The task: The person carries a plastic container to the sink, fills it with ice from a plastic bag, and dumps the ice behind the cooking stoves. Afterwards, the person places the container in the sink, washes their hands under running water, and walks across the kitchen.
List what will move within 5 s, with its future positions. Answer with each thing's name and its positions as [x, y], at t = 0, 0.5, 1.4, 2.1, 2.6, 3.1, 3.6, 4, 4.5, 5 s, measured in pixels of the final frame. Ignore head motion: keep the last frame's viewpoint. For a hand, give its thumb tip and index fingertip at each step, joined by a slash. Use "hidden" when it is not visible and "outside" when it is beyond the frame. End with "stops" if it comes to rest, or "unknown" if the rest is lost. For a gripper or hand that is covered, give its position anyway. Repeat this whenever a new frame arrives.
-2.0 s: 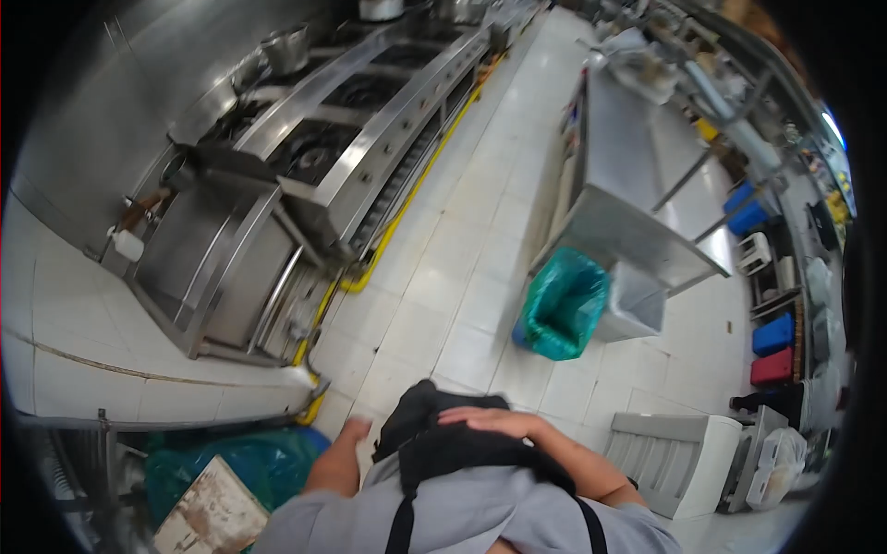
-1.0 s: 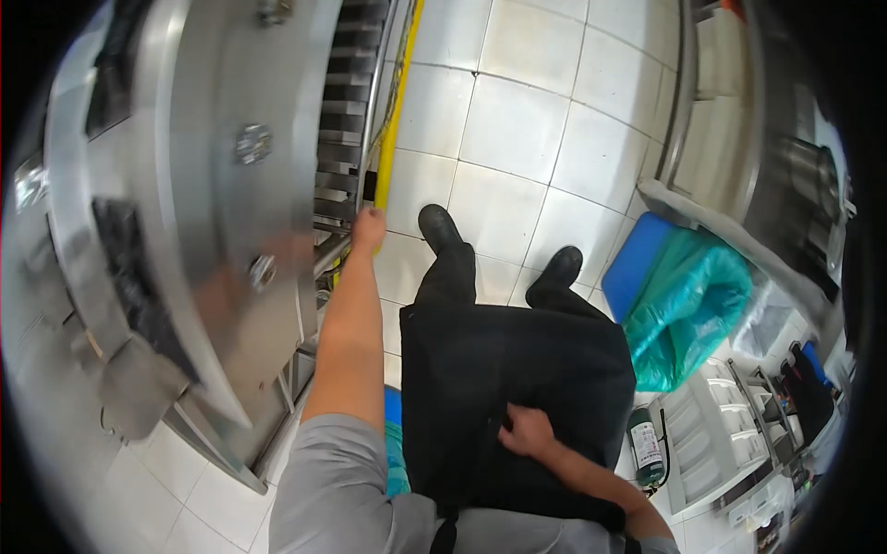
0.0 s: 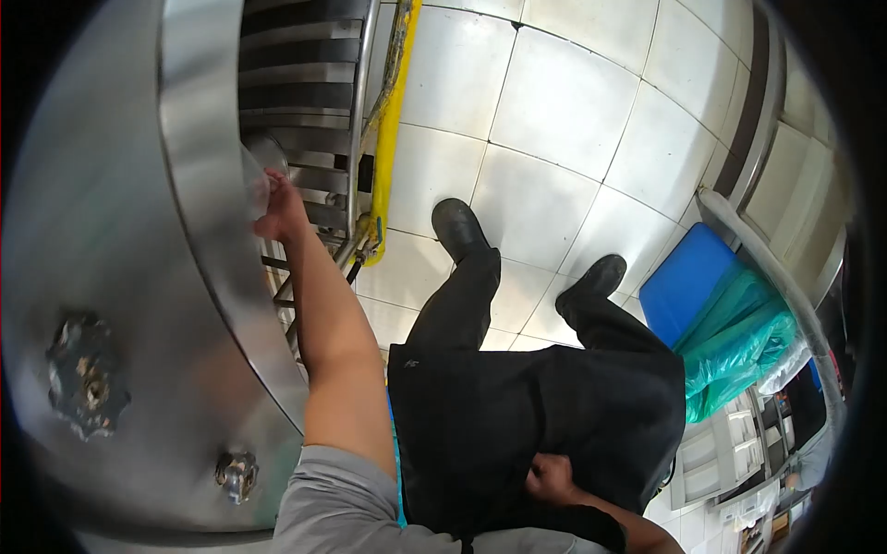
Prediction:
large clear plastic container: [255, 180] [345, 69] outside outside outside outside outside [426, 549] outside outside
left hand: [233, 224]/[245, 185] [361, 216]/[350, 190] outside outside outside outside outside [531, 518]/[535, 515] [490, 522]/[492, 519] [472, 521]/[474, 519]
right hand: [528, 469]/[534, 468] [528, 487]/[533, 486] outside outside outside outside/[477, 549] outside/[442, 547] outside/[413, 546] outside outside

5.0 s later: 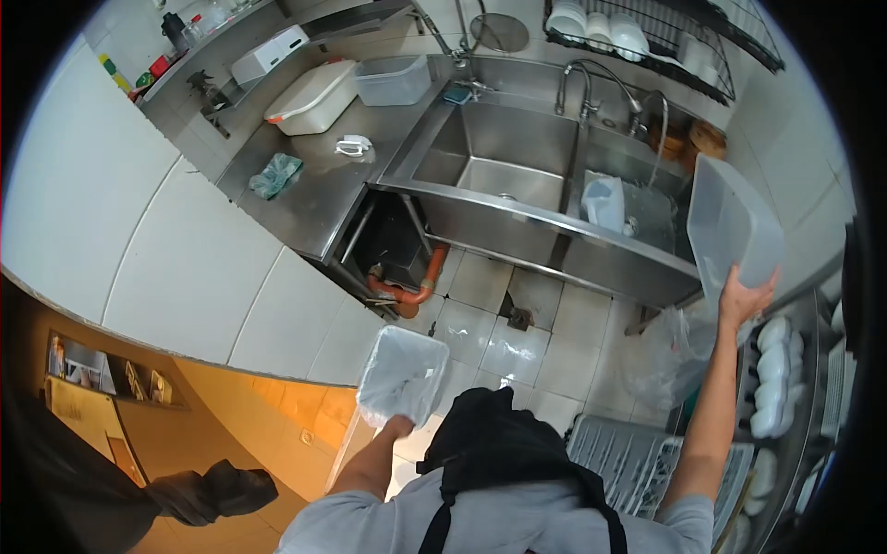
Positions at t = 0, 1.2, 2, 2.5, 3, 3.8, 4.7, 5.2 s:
large clear plastic container: [732, 233] [654, 209] [657, 217] [656, 206] [645, 184] [435, 159] [333, 184] [343, 191]
left hand: [412, 421]/[410, 426] [648, 210]/[648, 214] [638, 165]/[632, 171] [636, 167]/[633, 166] [607, 163]/[604, 166] [386, 175]/[385, 182] [307, 216]/[297, 227] [465, 446]/[476, 451]
right hand: [739, 265]/[776, 269] [675, 239]/[677, 247] [664, 266]/[664, 272] [679, 244]/[677, 253] [695, 193]/[700, 204] [480, 115]/[493, 121] [360, 140]/[370, 145] [359, 142]/[370, 140]

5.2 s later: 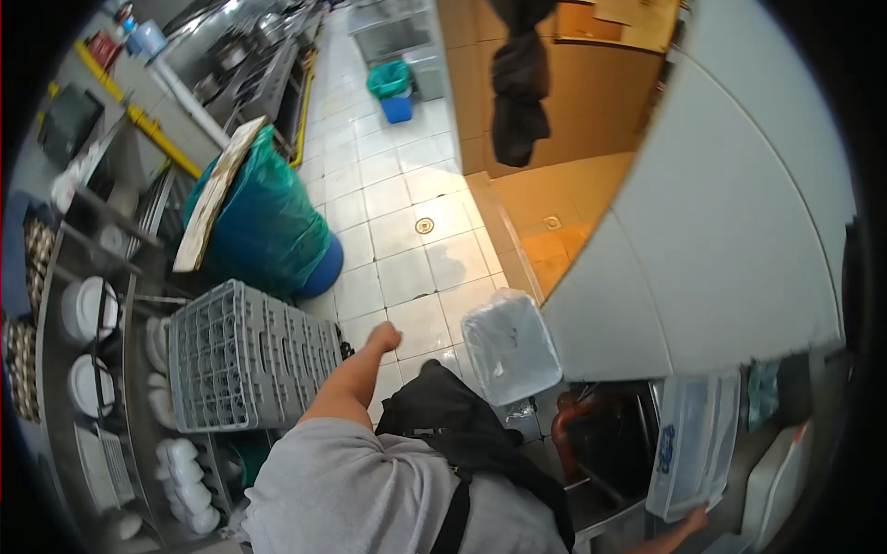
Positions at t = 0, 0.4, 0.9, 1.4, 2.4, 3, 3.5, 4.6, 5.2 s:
clear plastic bag with white contents: hidden hidden hidden hidden [281, 206] [281, 206] [282, 205] [313, 98] [316, 127]
left hand: [403, 336]/[393, 338] [348, 340]/[346, 343] [317, 270]/[318, 274] [294, 266]/[294, 272] [316, 143]/[316, 148] [280, 169]/[278, 177] [278, 189]/[281, 190] [288, 73]/[292, 76] [308, 74]/[315, 79]
right hand: [707, 502]/[698, 512] [547, 399]/[567, 398] [511, 312]/[516, 319] [450, 173]/[457, 176] [405, 88]/[408, 91] [372, 86]/[375, 87] [331, 98]/[335, 100] [300, 93]/[306, 97] [306, 121]/[318, 116]

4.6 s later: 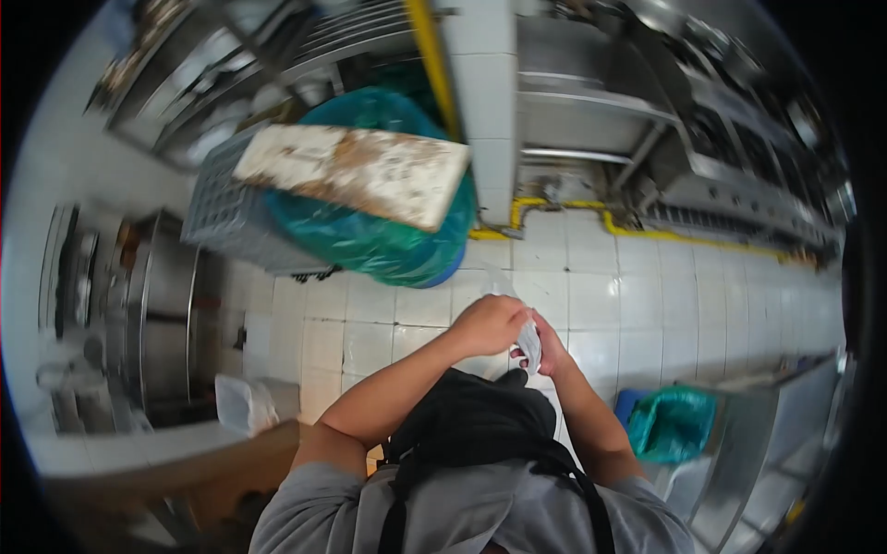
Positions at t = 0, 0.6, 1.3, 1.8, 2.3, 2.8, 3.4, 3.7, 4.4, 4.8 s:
clear plastic bag with white contents: [521, 337] [284, 366] [177, 332] [131, 362] [114, 374] [118, 422] [129, 437] [127, 435] [121, 428] [117, 426]
left hand: [524, 311]/[517, 318] [213, 401]/[226, 406] [132, 350]/[139, 358] [104, 374]/[108, 380] [97, 386]/[100, 389] [113, 436]/[117, 431] [128, 454]/[131, 450] [120, 450]/[123, 447] [112, 443]/[117, 441] [104, 439]/[109, 439]
right hand: [538, 309]/[511, 325] [281, 350]/[274, 371] [171, 315]/[172, 330] [125, 349]/[129, 358] [109, 362]/[113, 371] [111, 413]/[115, 417] [119, 432]/[121, 434] [120, 430]/[122, 433] [117, 419]/[120, 423] [114, 416]/[117, 422]

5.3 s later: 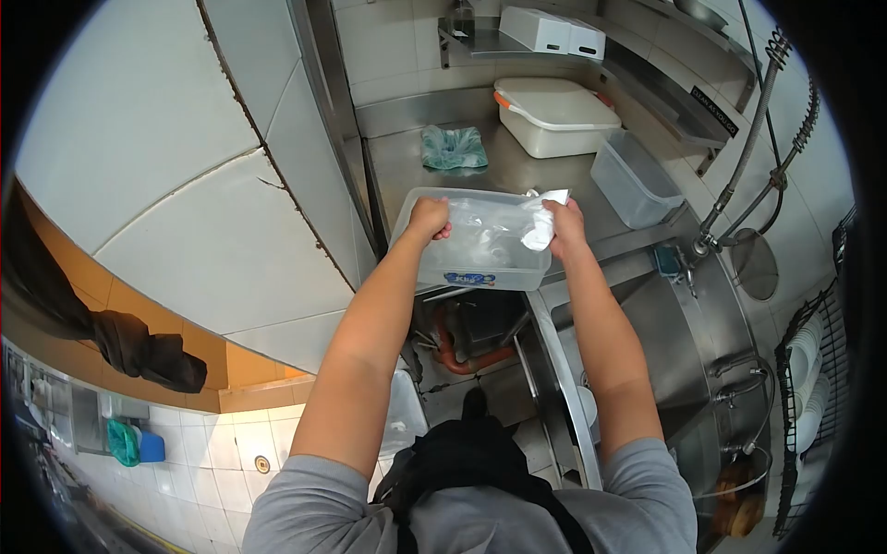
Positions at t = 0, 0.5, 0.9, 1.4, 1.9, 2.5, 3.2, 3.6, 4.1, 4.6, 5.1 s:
large clear plastic container: [474, 244] [474, 244] [474, 244] [474, 244] [474, 244] [474, 244] [474, 244] [466, 226] [472, 226] [473, 233] [474, 235]
clear plastic bag with white contents: [510, 220] [514, 214] [495, 234] [444, 343] [465, 349] [480, 314] [476, 295] hidden hidden hidden hidden
left hand: [446, 197]/[449, 215] [472, 161]/[470, 180] [537, 171]/[520, 176] [456, 308]/[453, 304] [453, 340]/[456, 341] [442, 349]/[437, 339] [428, 358]/[423, 349] [440, 251]/[431, 238] [412, 226]/[399, 215] [405, 226]/[393, 227] [404, 222]/[392, 228]
right hand: [543, 203]/[547, 196] [552, 220]/[549, 214] [543, 284]/[534, 279] [485, 345]/[479, 303] [471, 342]/[466, 334] [496, 303]/[500, 297] [490, 252]/[489, 246] [473, 259]/[466, 248] [451, 252]/[450, 247] [475, 209]/[471, 207] [544, 217]/[552, 218]

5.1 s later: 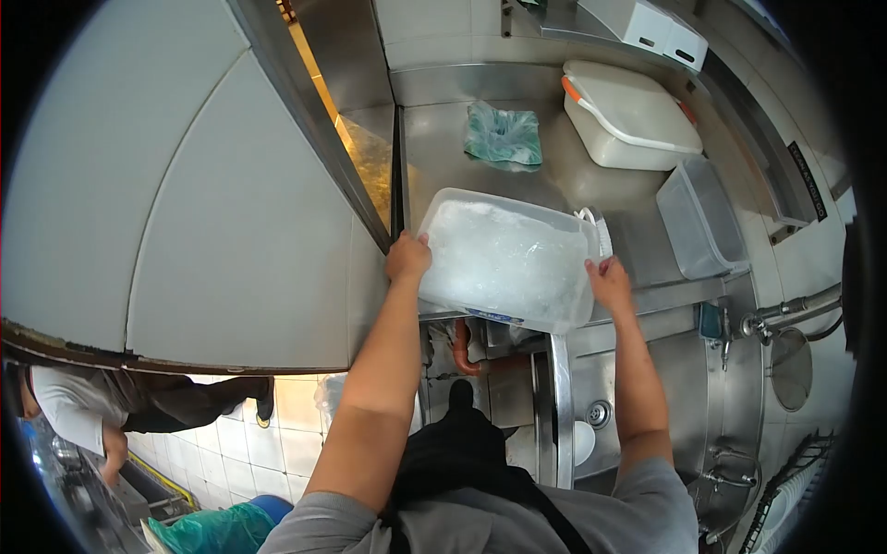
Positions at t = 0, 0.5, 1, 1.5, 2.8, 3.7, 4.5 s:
large clear plastic container: [507, 260] [515, 275] [519, 373] [393, 463] [180, 446] [129, 411] [110, 431]
left hand: [424, 238]/[410, 240] [430, 270]/[422, 280] [405, 407]/[400, 412] [283, 532]/[289, 530] [154, 496]/[160, 501] [112, 449]/[115, 453] [99, 458]/[101, 461]
right hand: [594, 264]/[604, 265] [601, 286]/[602, 291] [606, 407]/[599, 409] [450, 511]/[444, 508] [155, 424]/[154, 426] [108, 381]/[108, 382] [89, 405]/[89, 403]

